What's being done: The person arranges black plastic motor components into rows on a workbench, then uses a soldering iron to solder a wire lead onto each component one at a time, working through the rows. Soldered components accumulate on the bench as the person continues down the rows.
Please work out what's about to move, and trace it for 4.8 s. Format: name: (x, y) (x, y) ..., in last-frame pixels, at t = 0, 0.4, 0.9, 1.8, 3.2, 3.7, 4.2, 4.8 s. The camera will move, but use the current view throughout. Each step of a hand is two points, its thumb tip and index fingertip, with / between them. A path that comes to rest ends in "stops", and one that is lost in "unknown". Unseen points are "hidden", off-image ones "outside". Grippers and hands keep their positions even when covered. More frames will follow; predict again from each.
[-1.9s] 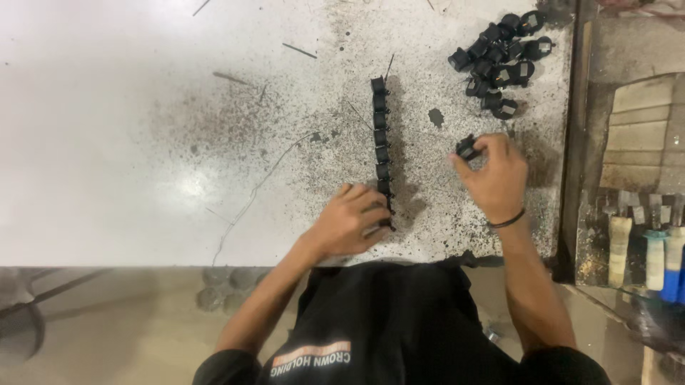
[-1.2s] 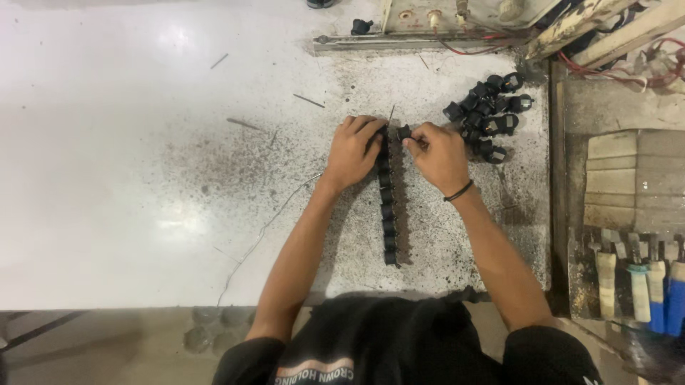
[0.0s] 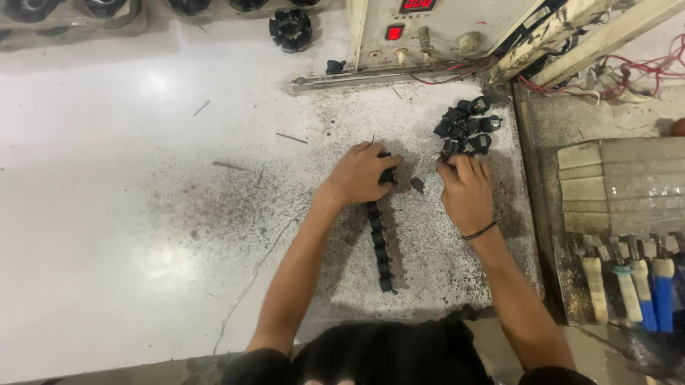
black plastic motor component: (444, 159) (444, 169) (397, 199) hidden hidden hidden hidden hidden
black plastic motor component: hidden hidden hidden (445, 149) (396, 223) hidden hidden hidden
black plastic motor component: hidden hidden hidden (444, 129) (444, 129) (431, 150) (414, 231) hidden
black plastic motor component: hidden hidden hidden hidden (465, 165) (465, 165) (465, 165) (455, 178)
left hand: (386, 187)/(399, 161) (386, 179)/(398, 150) (386, 177)/(395, 161) (385, 195)/(397, 166) (387, 209)/(398, 160) (392, 214)/(405, 156) (394, 227)/(411, 158) (396, 230)/(408, 160)
right hand: (449, 175)/(436, 163) (440, 179)/(438, 168) (401, 203)/(399, 188) (396, 211)/(398, 206) (403, 227)/(407, 226) (436, 153)/(426, 141) (420, 231)/(419, 230) (443, 176)/(460, 170)

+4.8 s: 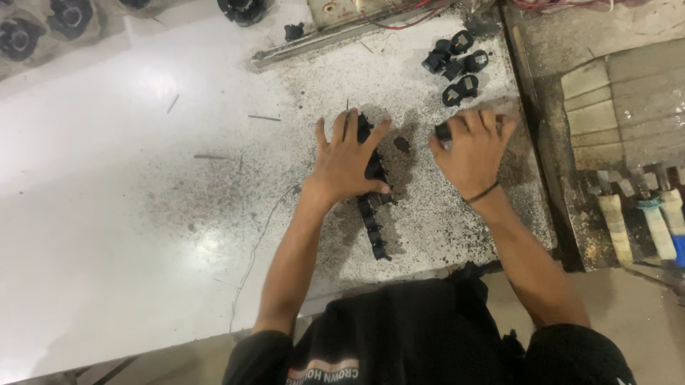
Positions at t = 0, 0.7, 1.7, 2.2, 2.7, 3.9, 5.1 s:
black plastic motor component: (453, 95) (453, 95) (455, 96) (405, 247) (403, 241) stops
black plastic motor component: (468, 86) (468, 86) (468, 86) (468, 86) (471, 85) (392, 116) hidden
black plastic motor component: hidden hidden hidden hidden (454, 70) (407, 141) hidden
left hand: (388, 197)/(389, 120) (388, 209)/(393, 126) (391, 220)/(394, 215) (398, 237)/(399, 231) (396, 238)/(400, 229) (391, 116)/(390, 102) (394, 132)/(402, 110)
right hand: (432, 131)/(450, 121) (428, 166)/(434, 158) (460, 114)/(456, 102) (410, 261)/(416, 254) (460, 94)/(482, 81) (418, 145)/(415, 133) (441, 54)/(433, 41)

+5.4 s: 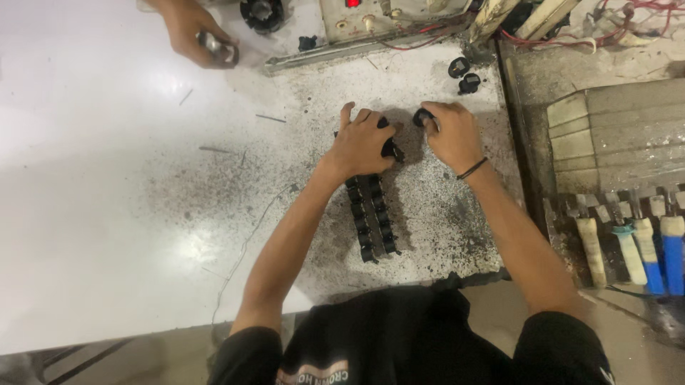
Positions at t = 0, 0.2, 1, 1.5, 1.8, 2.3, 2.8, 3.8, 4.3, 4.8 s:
black plastic motor component: (423, 118) (423, 123) hidden hidden hidden hidden hidden hidden (394, 173) (394, 173)
black plastic motor component: (469, 83) (469, 83) (461, 103) (398, 188) (401, 199) stops
black plastic motor component: (459, 67) (459, 67) (459, 67) (459, 67) (453, 69) (417, 205) (402, 201) (410, 200) (407, 224) (405, 215)
left hand: (389, 163)/(395, 131) (387, 162)/(398, 129) (395, 181)/(401, 124) (392, 182)/(398, 128) (399, 180)/(405, 122) (396, 197)/(405, 133) (401, 194)/(409, 131) (408, 201)/(411, 172) (401, 208)/(399, 203) (330, 194)/(324, 187)
right hand: (421, 123)/(417, 106) (435, 135)/(425, 117) (448, 109)/(460, 90) (399, 193)/(405, 195) (446, 71)/(457, 43) (422, 208)/(418, 200) (404, 208)/(412, 207) (415, 219)/(423, 203) (416, 234)/(418, 228) (487, 234)/(493, 230)

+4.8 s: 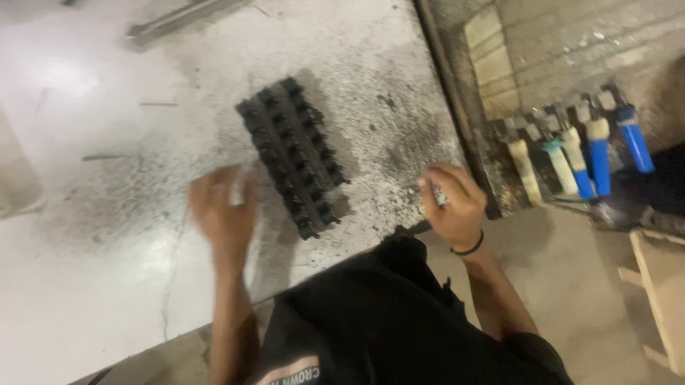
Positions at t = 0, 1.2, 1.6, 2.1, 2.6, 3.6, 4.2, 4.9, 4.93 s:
blue-handled soldering iron: (630, 130) (630, 130) (630, 130) (630, 130) (620, 217) (447, 193) (442, 207) (446, 195) (445, 194)
thin solder wire: hidden (387, 293) (474, 275) (460, 271) hidden hidden (345, 178) hidden hidden
left hand: (251, 172)/(241, 166) (371, 271)/(375, 273) (436, 274)/(464, 260) (425, 268)/(452, 255) (441, 246)/(450, 237) (337, 210)/(342, 193) (335, 199)/(336, 181) (309, 191)/(306, 171) (311, 188)/(309, 167)
right hand: (422, 177)/(427, 171) (583, 168)/(597, 159) (591, 162)/(611, 156) (608, 167)/(623, 161) (605, 223)/(623, 230) (452, 203)/(444, 174) (435, 211)/(434, 190) (440, 197)/(436, 178) (440, 197)/(437, 178)

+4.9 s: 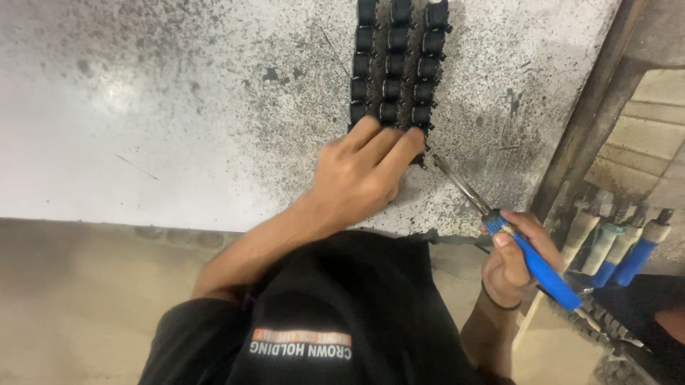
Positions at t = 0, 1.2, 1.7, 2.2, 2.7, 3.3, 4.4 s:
blue-handled soldering iron: (512, 240) (526, 222) (513, 208) (532, 202) (517, 185) (500, 190) (514, 167)
left hand: (394, 164)/(410, 143) (399, 167)/(415, 147) (406, 144)/(415, 129) (399, 138)/(420, 122) (411, 118)/(422, 102) (417, 125)/(433, 102) (420, 99)/(429, 84)
right hand: (502, 238)/(509, 216) (516, 218)/(520, 195) (503, 206)/(509, 185) (524, 196)/(529, 173) (510, 185)/(515, 165) (486, 183)/(501, 164) (498, 159)/(510, 142)

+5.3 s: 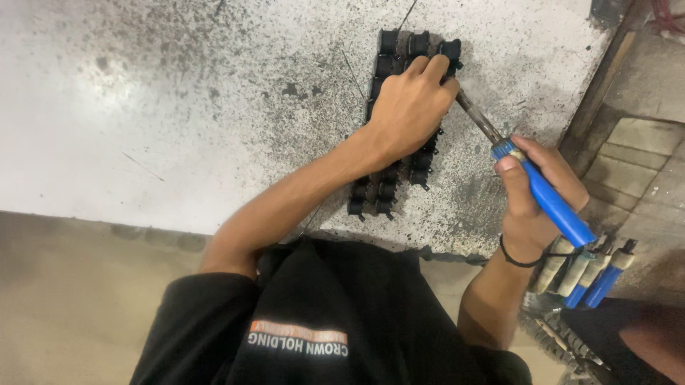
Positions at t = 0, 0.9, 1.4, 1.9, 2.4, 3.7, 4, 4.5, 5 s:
blue-handled soldering iron: (524, 169) (543, 145) (554, 146) (533, 169) (534, 167) (513, 133) (512, 125) (508, 161) (505, 161)
left hand: (432, 100)/(439, 91) (431, 69)/(440, 60) (437, 65)/(454, 51) (421, 93)/(434, 81) (422, 87)/(434, 73) (409, 64)/(419, 51) (418, 66)/(429, 50) (387, 86)/(404, 65) (400, 93)/(410, 79)
right hand: (505, 161)/(518, 146) (535, 137)/(539, 117) (547, 138)/(553, 117) (526, 164)/(532, 144) (522, 156)/(527, 136) (503, 124)/(508, 101) (492, 121)/(500, 101) (500, 154)/(509, 132) (494, 154)/(504, 131)

